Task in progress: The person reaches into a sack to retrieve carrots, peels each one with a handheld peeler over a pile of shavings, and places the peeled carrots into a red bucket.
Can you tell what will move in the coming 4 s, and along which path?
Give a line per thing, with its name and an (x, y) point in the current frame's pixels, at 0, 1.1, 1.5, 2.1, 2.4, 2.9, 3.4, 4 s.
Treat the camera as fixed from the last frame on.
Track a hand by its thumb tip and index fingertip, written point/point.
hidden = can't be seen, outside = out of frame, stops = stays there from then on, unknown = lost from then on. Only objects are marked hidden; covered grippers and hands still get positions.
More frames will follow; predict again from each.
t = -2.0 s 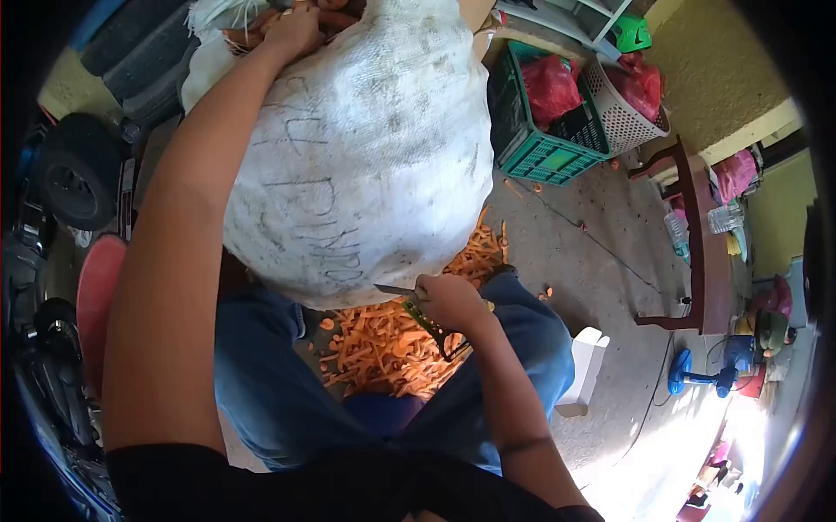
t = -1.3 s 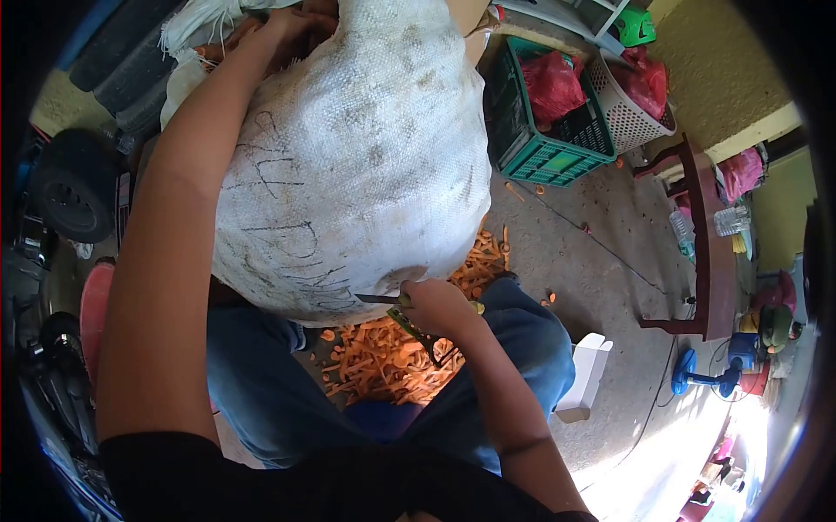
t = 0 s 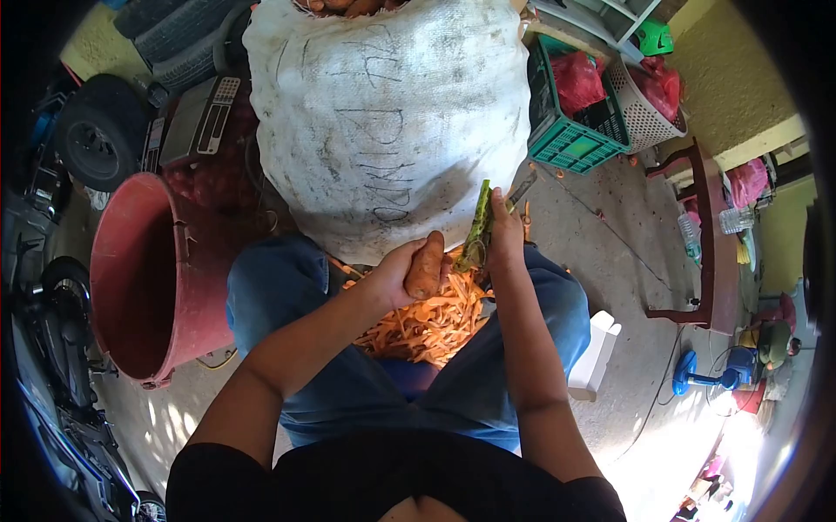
green peeler with grater: (477, 232) (485, 201) (428, 233) (441, 226) (440, 225) (432, 229) (482, 193) (428, 236)
small knife: (517, 193) (532, 180) (475, 196) (494, 189) (480, 202) (485, 188) (527, 172) (472, 196)
left hand: (423, 240)/(441, 246) (436, 244)/(454, 255) (420, 225)/(438, 228) (422, 225)/(443, 236) (424, 234)/(440, 249) (421, 221)/(443, 234) (426, 230)/(448, 255) (422, 229)/(443, 242)
right hand: (497, 188)/(482, 194) (510, 177)/(501, 186) (447, 195)/(443, 202) (465, 184)/(455, 197) (465, 186)/(463, 199) (453, 187)/(442, 198) (508, 170)/(505, 179) (448, 192)/(444, 201)

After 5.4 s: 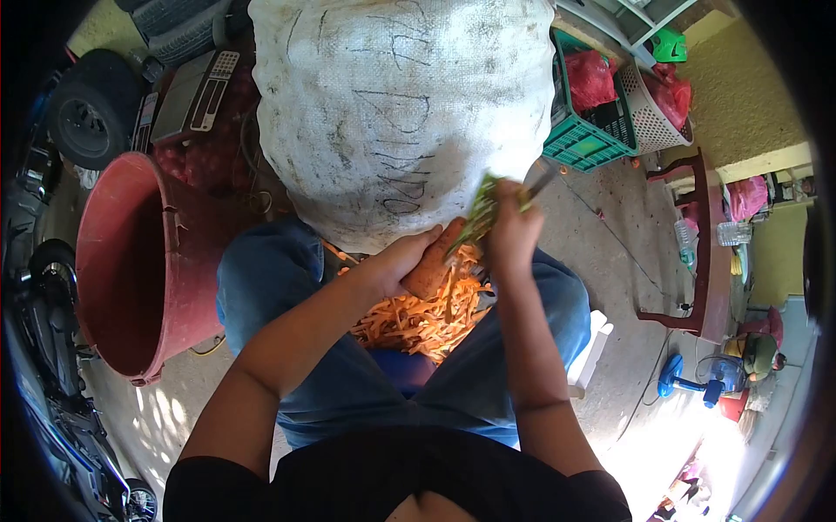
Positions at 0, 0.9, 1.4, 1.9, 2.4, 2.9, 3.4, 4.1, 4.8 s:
green peeler with grater: (478, 215) (450, 226) (459, 219) (444, 226) (538, 194) (446, 228) (478, 214) (495, 207) (489, 207)
small knife: (536, 188) (492, 206) (516, 187) (492, 194) (576, 196) (495, 197) (538, 192) (555, 187) (550, 188)
carrot: (434, 261) (435, 273) (426, 250) (433, 260) (453, 276) (437, 263) (438, 238) stops
left hand: (442, 230)/(455, 249) (445, 239)/(456, 254) (430, 219)/(452, 234) (431, 222)/(453, 224) (449, 244)/(469, 262) (427, 220)/(453, 227) (434, 213)/(459, 234) (436, 220)/(454, 241) (438, 223)/(460, 245)
right hand: (504, 182)/(494, 189) (474, 187)/(476, 192) (487, 178)/(475, 189) (468, 186)/(463, 196) (560, 174)/(548, 178) (474, 188)/(468, 195) (510, 179)/(495, 187) (529, 173)/(515, 182) (519, 176)/(505, 183)

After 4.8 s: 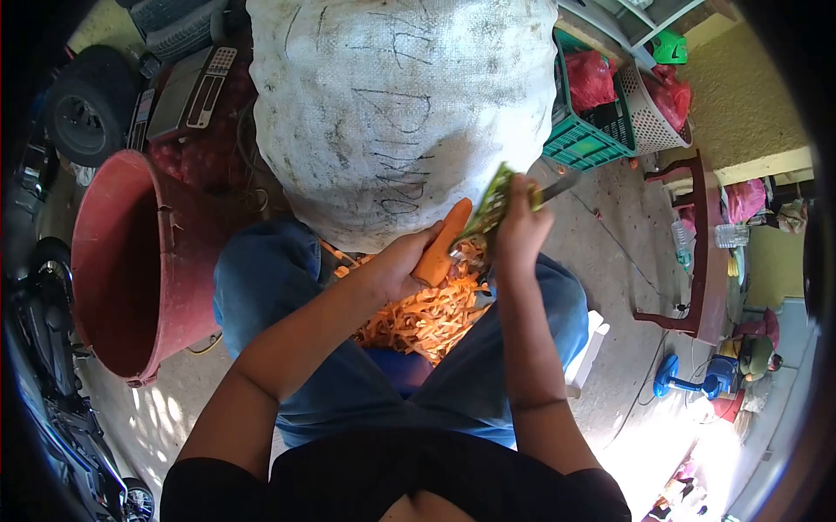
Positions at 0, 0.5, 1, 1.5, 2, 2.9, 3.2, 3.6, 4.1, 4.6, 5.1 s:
green peeler with grater: (489, 209) (539, 194) (463, 221) (452, 234) (553, 198) (465, 280) (468, 261) (470, 239) (463, 265) (458, 260) (467, 243)
small knife: (551, 191) (579, 196) (519, 192) (511, 206) (599, 199) (466, 214) (482, 225) (480, 214) (466, 223) (466, 221) (475, 209)
carrot: (441, 243) (457, 269) (440, 267) (431, 242) (441, 261) (450, 256) (435, 221) (449, 259) (435, 222) (426, 217) (458, 303)
left hand: (437, 224)/(458, 246) (457, 252)/(470, 279) (448, 230)/(467, 243) (427, 216)/(452, 234) (444, 235)/(461, 257) (460, 286)/(457, 257) (448, 244)/(439, 224) (454, 267)/(451, 242) (445, 241)/(434, 218) (444, 234)/(430, 216) (456, 311)/(464, 285)
right hand: (520, 177)/(505, 185) (571, 174)/(555, 179) (495, 181)/(488, 188) (482, 191)/(474, 200) (588, 177)/(571, 177) (449, 216)/(456, 218) (467, 228)/(472, 216) (477, 220)/(485, 217) (460, 229)/(465, 222) (456, 227)/(461, 216) (467, 210)/(477, 219)

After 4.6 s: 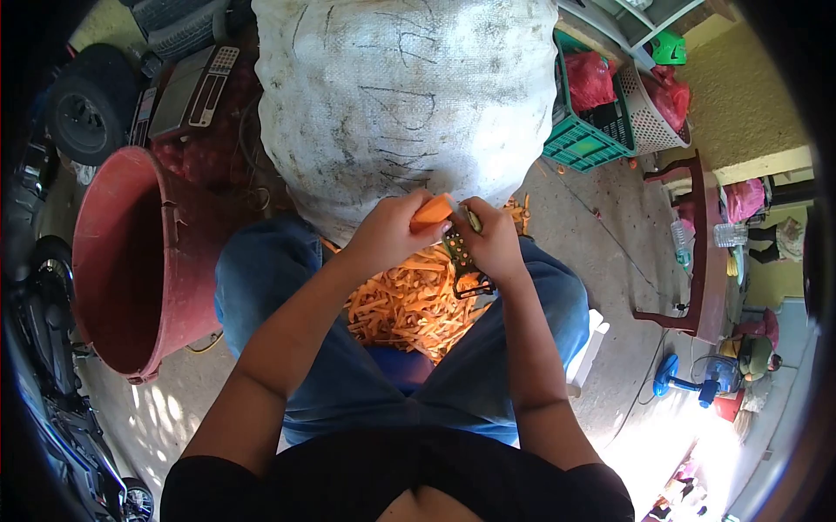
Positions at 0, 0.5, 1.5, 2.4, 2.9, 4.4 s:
green peeler with grater: (461, 256) (470, 240) (435, 265) (453, 261) (452, 271) (458, 273)
small knife: (469, 217) (477, 206) (458, 194) (456, 221) (469, 225) (432, 238)
carrot: (430, 213) (462, 297) (431, 220) (437, 212) (439, 238) hidden
left hand: (448, 229)/(434, 212) (460, 304)/(468, 278) (437, 228)/(428, 197) (436, 238)/(442, 211) (434, 274)/(437, 257) outside
right hand: (459, 223)/(464, 212) (470, 207)/(479, 216) (433, 206)/(421, 208) (457, 233)/(466, 228) (460, 223)/(467, 219) (454, 246)/(456, 239)

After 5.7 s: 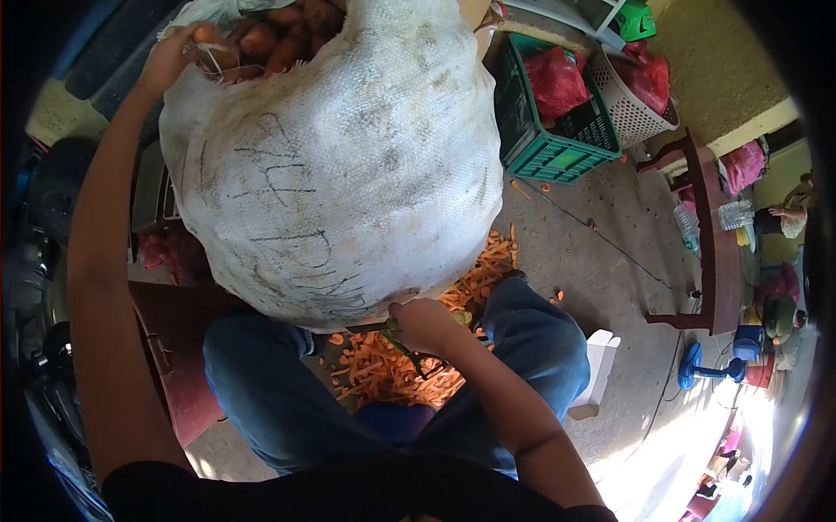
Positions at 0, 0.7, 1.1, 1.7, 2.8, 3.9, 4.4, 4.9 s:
green peeler with grater: (405, 346) (422, 366) (481, 316) (397, 353) (493, 279) (379, 367) (458, 295) (393, 349)
small knife: (374, 326) (408, 335) (532, 284) (440, 302) (527, 263) (413, 328) (514, 269) (424, 321)
large carrot: (213, 47) (273, 353) (385, 390) (393, 376) (401, 391) (379, 389) (389, 373) (387, 380)
left hand: (196, 54)/(209, 25) (223, 270)/(260, 268) (374, 353)/(400, 363) (389, 329)/(410, 338) (400, 366)/(418, 382) (379, 341)/(401, 350) (388, 354)/(405, 343) (388, 344)/(408, 355)
right hand: (399, 330)/(400, 316) (405, 343)/(411, 333) (508, 277)/(488, 276) (405, 319)/(406, 313) (515, 261)/(512, 262) (387, 333)/(393, 324) (476, 271)/(476, 272) (408, 314)/(413, 312)

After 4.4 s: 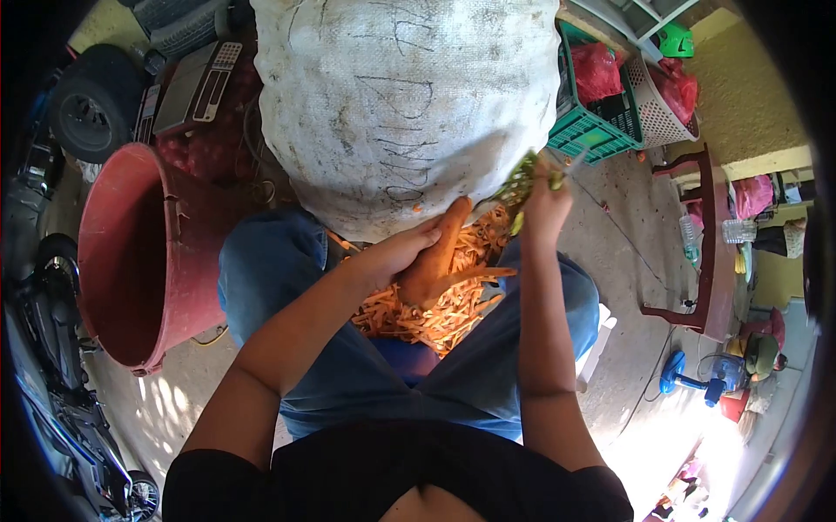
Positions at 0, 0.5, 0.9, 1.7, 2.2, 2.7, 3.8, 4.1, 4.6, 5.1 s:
green peeler with grater: (515, 187) (445, 228) (527, 182) (442, 232) (515, 187) (438, 233) (530, 183) (438, 231) (521, 190) (539, 192)
small knife: (568, 170) (482, 202) (568, 180) (495, 193) (553, 181) (477, 203) (573, 175) (476, 197) (575, 178) (576, 185)
large carrot: (434, 256) (428, 266) (437, 252) (427, 266) (440, 270) (424, 264) (440, 248) (426, 262) (439, 244) (451, 269)
left hand: (442, 229)/(453, 229) (437, 226)/(454, 242) (436, 228)/(454, 242) (432, 224)/(452, 234) (436, 244)/(447, 264) (428, 214)/(450, 232) (438, 223)/(454, 240) (435, 217)/(456, 229) (439, 220)/(456, 243) (445, 243)/(459, 262)
right hand: (538, 162)/(532, 170) (471, 189)/(472, 194) (558, 165)/(556, 163) (467, 190)/(464, 192) (540, 171)/(530, 176) (461, 192)/(461, 192) (557, 165)/(548, 171) (463, 192)/(461, 193) (548, 170)/(538, 176) (561, 173)/(556, 181)

